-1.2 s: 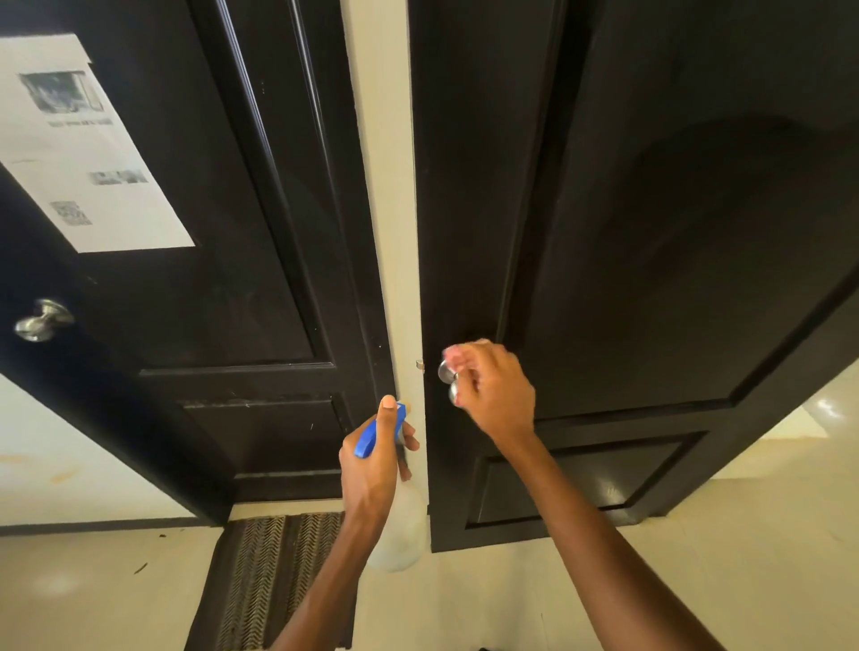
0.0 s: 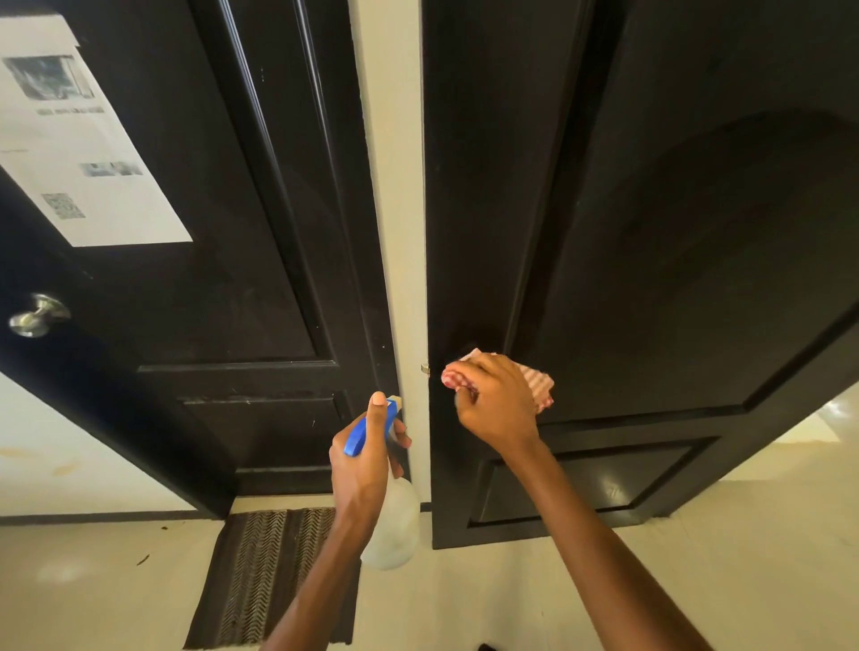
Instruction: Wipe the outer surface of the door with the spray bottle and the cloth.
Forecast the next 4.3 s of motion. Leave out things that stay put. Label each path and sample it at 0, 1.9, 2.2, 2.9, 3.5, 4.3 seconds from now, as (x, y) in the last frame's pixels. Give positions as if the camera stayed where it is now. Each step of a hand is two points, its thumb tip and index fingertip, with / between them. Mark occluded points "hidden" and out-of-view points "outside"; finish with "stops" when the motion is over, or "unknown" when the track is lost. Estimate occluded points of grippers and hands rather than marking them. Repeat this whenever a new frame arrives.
white spray bottle with blue trigger head: (389, 499) hidden (378, 513) (397, 500) (393, 496) (405, 527)
red and white checked cloth: (499, 377) hidden (511, 387) (472, 385) (463, 388) (463, 389)

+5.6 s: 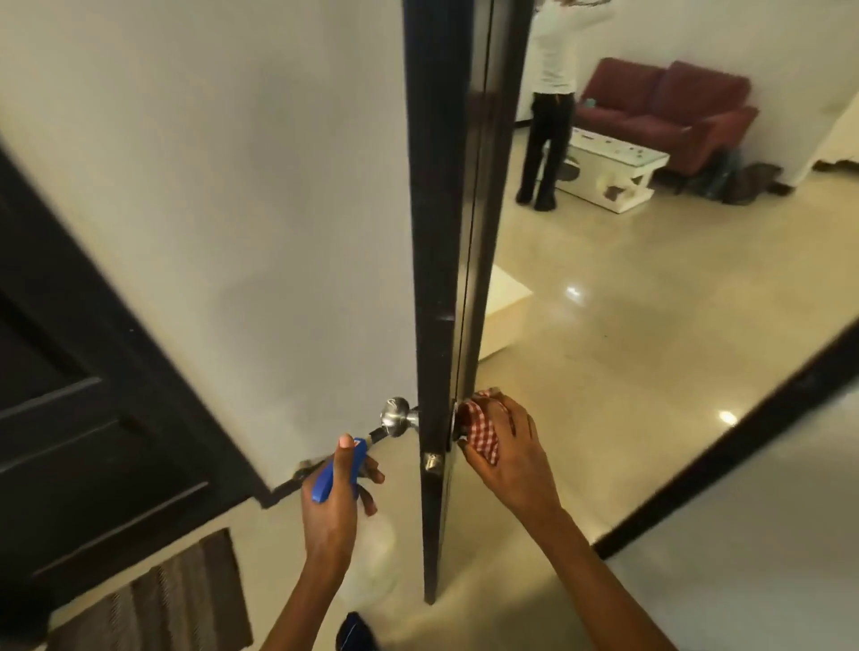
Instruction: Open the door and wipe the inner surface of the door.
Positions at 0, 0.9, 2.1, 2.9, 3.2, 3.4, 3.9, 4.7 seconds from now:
white spray bottle with blue trigger head: (365, 537) (533, 465) (532, 420) (521, 410) (526, 402) (529, 399) (527, 403) (520, 395)
red and white checked cloth: (479, 427) (706, 520) (650, 452) (644, 420) (659, 413) (669, 400) (650, 435) (661, 388)
dark panelled door with white smudges: (454, 268) (620, 231) (633, 215) stops
left hand: (343, 443)/(372, 449) (568, 391)/(582, 414) (603, 359)/(595, 394) (583, 350)/(575, 385) (584, 340)/(579, 374) (585, 336)/(585, 370) (585, 342)/(581, 371) (575, 333)/(573, 367)
right hand: (459, 450)/(487, 399) (720, 508)/(746, 510) (652, 439)/(708, 458) (656, 410)/(685, 419) (668, 410)/(692, 422) (621, 398)/(644, 387) (682, 426)/(692, 426) (658, 383)/(682, 387)

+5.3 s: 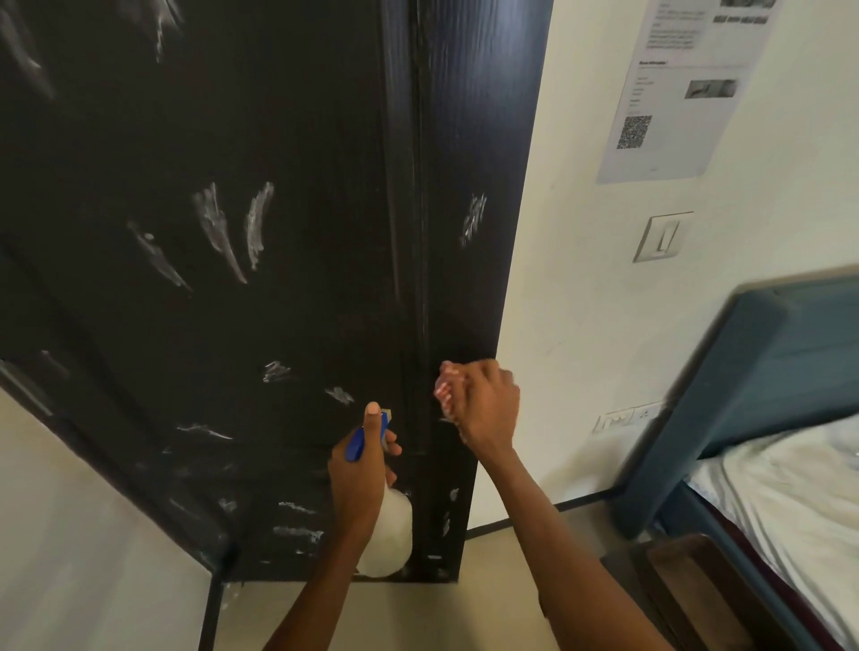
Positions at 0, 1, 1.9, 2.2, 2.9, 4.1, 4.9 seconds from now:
white spray bottle with blue trigger head: (388, 514) (386, 504) (382, 512) (387, 522) (372, 529) (365, 514) (395, 510)
red and white checked cloth: (450, 389) (474, 401) (463, 380) (454, 371) (442, 397) (464, 386) (455, 394)
left hand: (369, 412)/(389, 434) (369, 407)/(388, 428) (353, 412)/(375, 433) (356, 420)/(380, 444) (341, 429)/(363, 441) (338, 414)/(364, 430) (377, 405)/(398, 422)
right hand: (453, 378)/(461, 370) (486, 380)/(483, 375) (454, 426)/(432, 397) (445, 423)/(429, 398) (464, 395)/(440, 383) (427, 398)/(437, 372) (463, 413)/(459, 374)

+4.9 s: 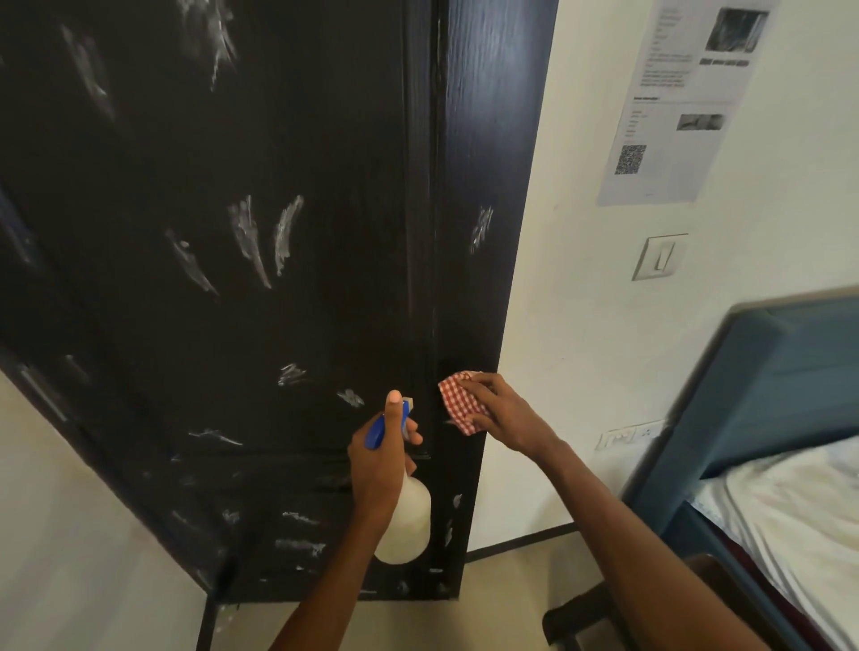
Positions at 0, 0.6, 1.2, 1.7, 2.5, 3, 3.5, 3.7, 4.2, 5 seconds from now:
white spray bottle with blue trigger head: (405, 503) (402, 525) (402, 535) (407, 526) (313, 157) (297, 46) (315, 87) (310, 101) (297, 129) (309, 184)
red and white checked cloth: (462, 400) (462, 394) (461, 394) (524, 391) outside outside (431, 9) (449, 11) (455, 76) (403, 79)
left hand: (391, 402)/(409, 420) (378, 419)/(401, 440) (376, 429)/(397, 446) (387, 418)/(408, 438) outside/(337, 15) outside outside outside outside/(403, 16) (384, 37)/(380, 19)
right hand: (469, 418)/(465, 382) (470, 407)/(470, 378) (458, 416)/(470, 379) (532, 377)/(532, 366) outside outside outside outside (512, 53)/(457, 27) (410, 81)/(412, 33)

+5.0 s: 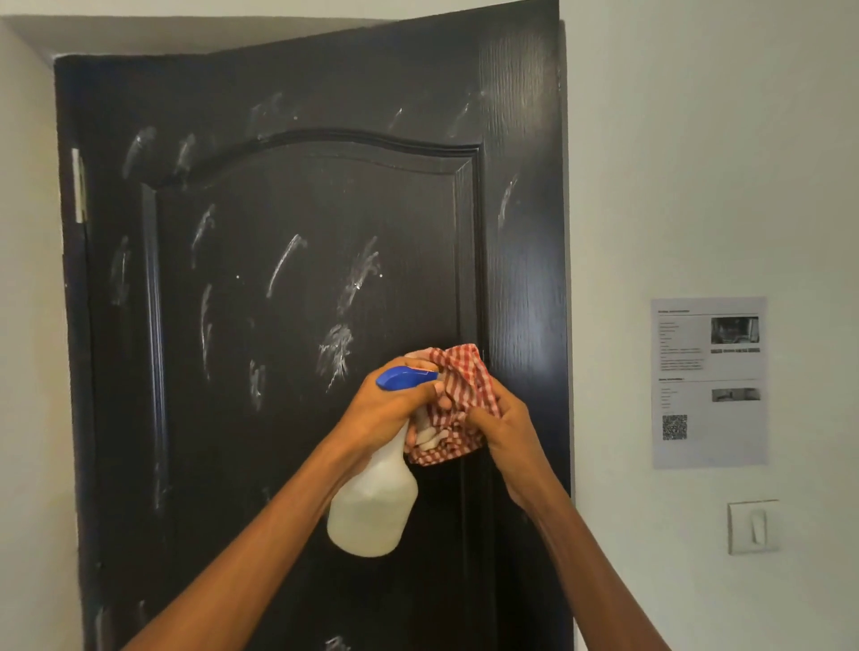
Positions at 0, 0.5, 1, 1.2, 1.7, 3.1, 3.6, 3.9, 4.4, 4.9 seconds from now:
white spray bottle with blue trigger head: (376, 483) (367, 501) (363, 506) (363, 488) (386, 418) (387, 238) (395, 172) (388, 149) (360, 178) (339, 190)
red and white checked cloth: (452, 403) (463, 411) (468, 416) (503, 386) (524, 271) (512, 138) (514, 137) (512, 139) (504, 113) (514, 50)
dark panelled door with white smudges: (311, 383) (311, 383) (311, 383) (311, 383) (311, 383) (311, 383) (311, 383) (311, 383) (311, 383) (341, 229)
left hand: (439, 384)/(437, 370) (430, 394)/(432, 402) (424, 398)/(424, 392) (415, 373)/(418, 383) (435, 297)/(437, 306) (395, 98)/(412, 160) (392, 4)/(420, 96) outside/(420, 69) (361, 24)/(379, 96) (346, 32)/(365, 96)
right hand: (458, 403)/(459, 376) (494, 392)/(491, 374) (487, 403)/(493, 393) (534, 365)/(538, 363) (484, 308)/(501, 268) (465, 160)/(507, 106) (464, 158)/(504, 111) (462, 161)/(505, 113) (448, 110)/(496, 68) (470, 56)/(500, 11)

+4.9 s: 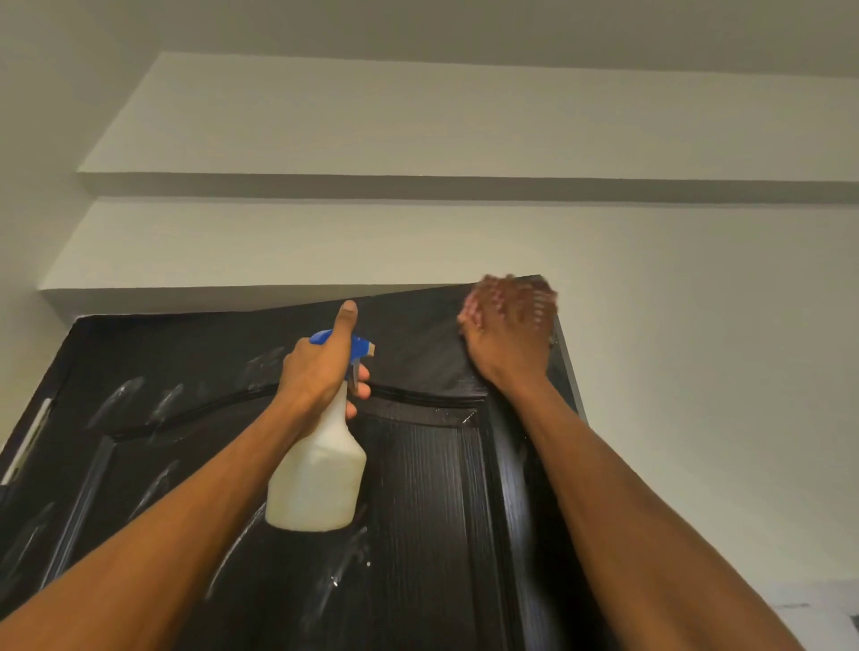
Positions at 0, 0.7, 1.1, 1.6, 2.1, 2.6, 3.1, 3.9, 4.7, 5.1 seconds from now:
white spray bottle with blue trigger head: (321, 454) (318, 470) (289, 487) (207, 456) (160, 473) (115, 473) (125, 473) (43, 502) outside outside
red and white checked cloth: (509, 309) (512, 324) (535, 388) (432, 377) (331, 353) (287, 375) (254, 385) (261, 356) (237, 345) (109, 412)
dark panelled door with white smudges: (302, 544) (304, 555) (309, 562) (303, 538) stops
left hand: (346, 304)/(362, 353) (346, 320)/(360, 366) (316, 342)/(330, 385) (226, 331)/(246, 382) (160, 352)/(194, 392) (132, 346)/(162, 385) (148, 346)/(172, 383) (78, 368)/(108, 406) outside/(24, 411) outside/(17, 425)
right hand: (467, 315)/(491, 281) (468, 319)/(488, 302) (494, 388)/(522, 361) (393, 377)/(429, 351) (288, 359)/(318, 331) (257, 405)/(267, 368) (232, 422)/(228, 387) (233, 373)/(245, 340) (182, 353)/(228, 322) (64, 437)/(94, 399)

